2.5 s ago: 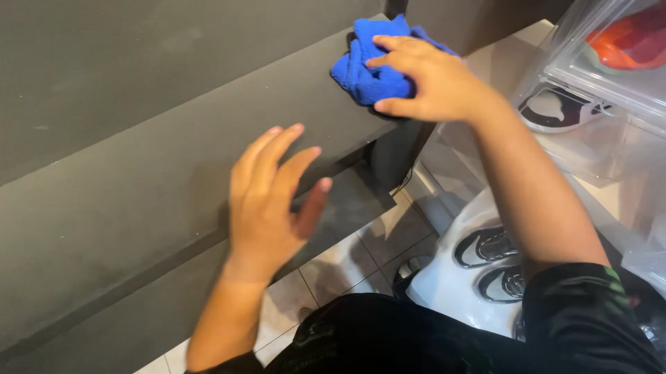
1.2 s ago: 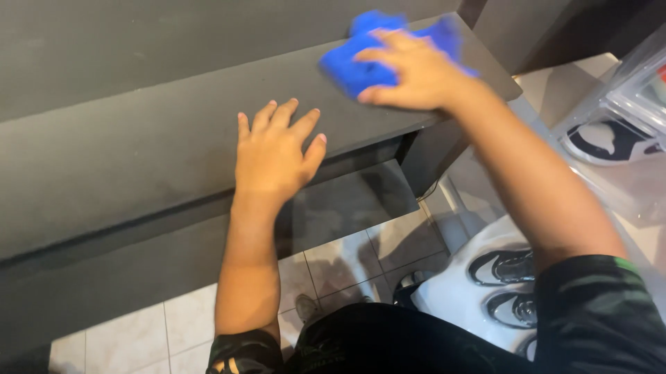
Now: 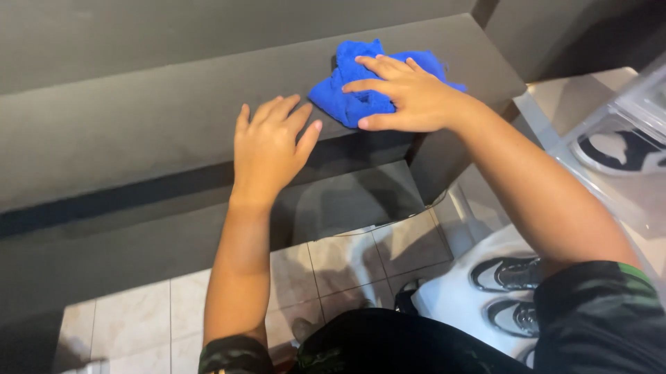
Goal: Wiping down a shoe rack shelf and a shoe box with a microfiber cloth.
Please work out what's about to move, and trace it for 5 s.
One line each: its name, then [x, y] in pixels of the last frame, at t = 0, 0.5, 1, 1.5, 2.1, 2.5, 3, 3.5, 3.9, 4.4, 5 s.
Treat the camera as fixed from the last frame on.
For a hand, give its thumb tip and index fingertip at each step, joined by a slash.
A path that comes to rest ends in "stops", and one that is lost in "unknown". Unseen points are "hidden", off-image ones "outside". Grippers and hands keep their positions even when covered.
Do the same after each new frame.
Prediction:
blue microfiber cloth: [377, 83] [337, 55] [347, 63] [292, 75] [247, 86] [268, 64] [338, 81] [179, 120] [224, 80] [88, 112] [235, 138]
left hand: [315, 124]/[307, 112] [226, 138]/[226, 133] [212, 138]/[217, 134] [206, 139]/[209, 124] [209, 127]/[207, 109] [220, 133]/[210, 127] [209, 146]/[202, 137] [91, 172]/[80, 161] [73, 194]/[73, 189] [172, 199]/[154, 186] [37, 237]/[39, 224]
right hand: [362, 125]/[344, 93] [310, 83]/[313, 53] [327, 102]/[323, 66] [269, 112]/[266, 79] [232, 133]/[220, 98] [256, 102]/[245, 68] [361, 125]/[325, 95] [217, 171]/[158, 152] [253, 125]/[209, 97] [130, 159]/[63, 136] [263, 192]/[218, 166]

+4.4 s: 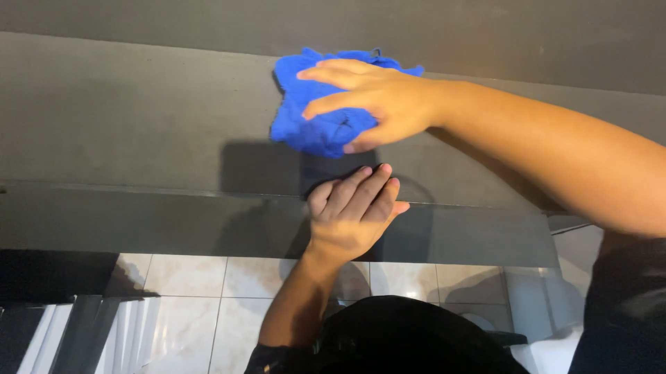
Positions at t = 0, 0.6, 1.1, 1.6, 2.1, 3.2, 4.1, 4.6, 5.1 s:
blue microfiber cloth: [335, 102] [460, 149] [256, 159] [325, 178] [158, 190] [243, 191] [208, 204] [111, 198] [57, 147]
left hand: [409, 202]/[394, 185] [289, 211]/[284, 198] [232, 220]/[226, 201] [53, 273]/[54, 253] outside/[12, 247] [97, 272]/[99, 252] [76, 261]/[70, 252] [25, 256]/outside [8, 234]/outside
right hand: [350, 151]/[310, 121] [470, 208]/[434, 174] [272, 219]/[223, 184] [348, 235]/[310, 204] [196, 248]/[136, 219] [262, 240]/[222, 204] [230, 253]/[181, 234] [116, 255]/[58, 220] [50, 203]/[3, 157]

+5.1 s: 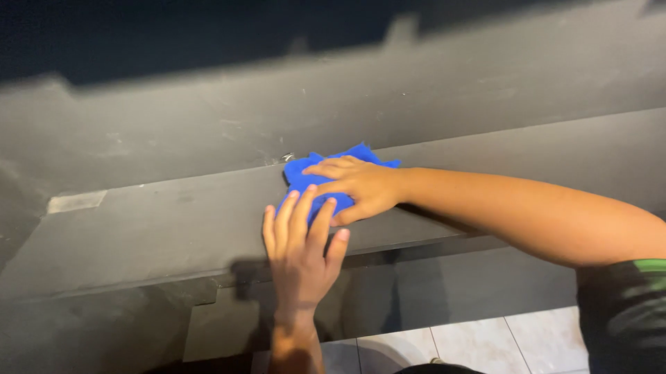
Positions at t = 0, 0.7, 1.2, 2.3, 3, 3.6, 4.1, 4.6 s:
blue microfiber cloth: [331, 182] [358, 157] [416, 176] [367, 169] [325, 169] [235, 162] [147, 182] [160, 196]
left hand: [345, 229]/[332, 201] [397, 183]/[384, 133] [447, 204]/[444, 165] [400, 203]/[401, 161] [359, 211]/[359, 168] [277, 187]/[275, 161] [172, 189]/[180, 170] [189, 204]/[192, 182]
right hand: [333, 223]/[306, 196] [374, 215]/[341, 185] [468, 235]/[454, 178] [474, 230]/[457, 174] [421, 191]/[414, 164] [426, 186]/[420, 159] [347, 210]/[331, 185] [344, 212]/[325, 184]

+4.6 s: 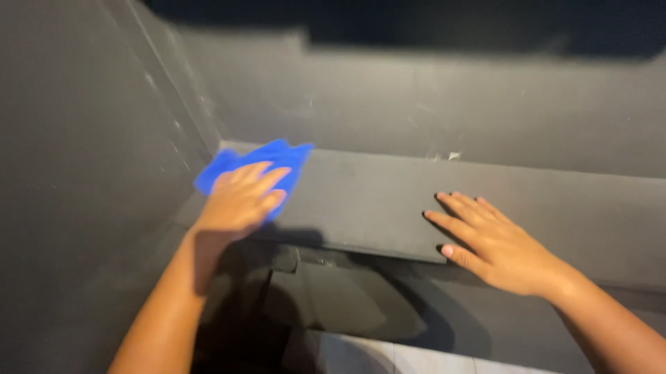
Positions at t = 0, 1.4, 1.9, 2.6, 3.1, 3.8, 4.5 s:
blue microfiber cloth: [255, 179] [423, 179] [425, 173] [457, 193] [418, 168] [389, 176] [448, 226]
left hand: [279, 194]/[286, 171] [452, 222]/[458, 188] [456, 221]/[457, 182] [485, 244]/[494, 202] [457, 196]/[445, 172] [415, 204]/[411, 174] [485, 252]/[490, 220]
right hand: [446, 251]/[428, 213] [522, 264]/[524, 215] [549, 260]/[556, 221] [589, 263]/[594, 231] [630, 255]/[633, 227] [630, 265]/[634, 232] outside

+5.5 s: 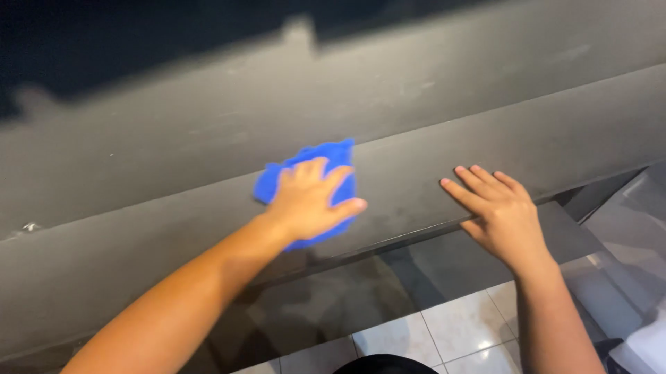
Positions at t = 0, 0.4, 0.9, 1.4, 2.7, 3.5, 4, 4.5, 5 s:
blue microfiber cloth: [310, 191] [178, 237] [273, 217] [331, 199] [294, 225] [566, 142] [651, 179] [652, 217] [550, 283]
left hand: [360, 202]/[348, 171] [226, 240]/[215, 205] [323, 235]/[313, 193] [375, 218]/[367, 180] [337, 270]/[333, 215] [632, 176]/[611, 131] outside [628, 265]/outside [573, 354]/[584, 260]
right hand: [464, 221]/[446, 183] [472, 223]/[448, 185] [451, 257]/[433, 223] [490, 208]/[491, 170] [486, 222]/[496, 182] outside outside outside [573, 312]/[585, 211]

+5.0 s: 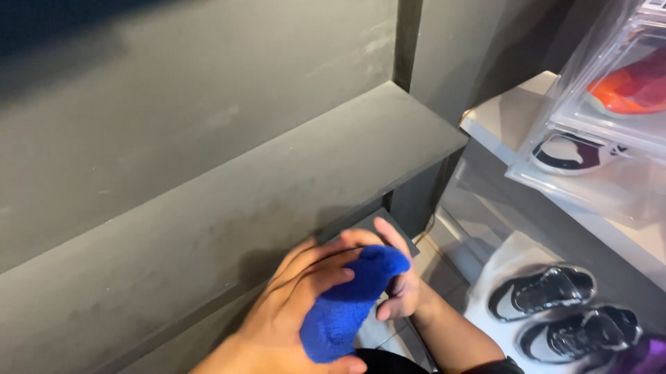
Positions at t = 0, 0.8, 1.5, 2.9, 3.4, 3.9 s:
blue microfiber cloth: [350, 298] [388, 309] [361, 262] [343, 245] [349, 250] [356, 243]
left hand: [361, 369]/[352, 272] [360, 308]/[367, 279] [325, 293]/[312, 276] [317, 315]/[300, 299] [319, 321]/[302, 306] [317, 328]/[300, 314]
right hand: [383, 319]/[382, 221] [387, 326]/[382, 295] [361, 267]/[360, 243] [331, 266]/[322, 243] [335, 268]/[326, 245] [343, 262]/[337, 239]

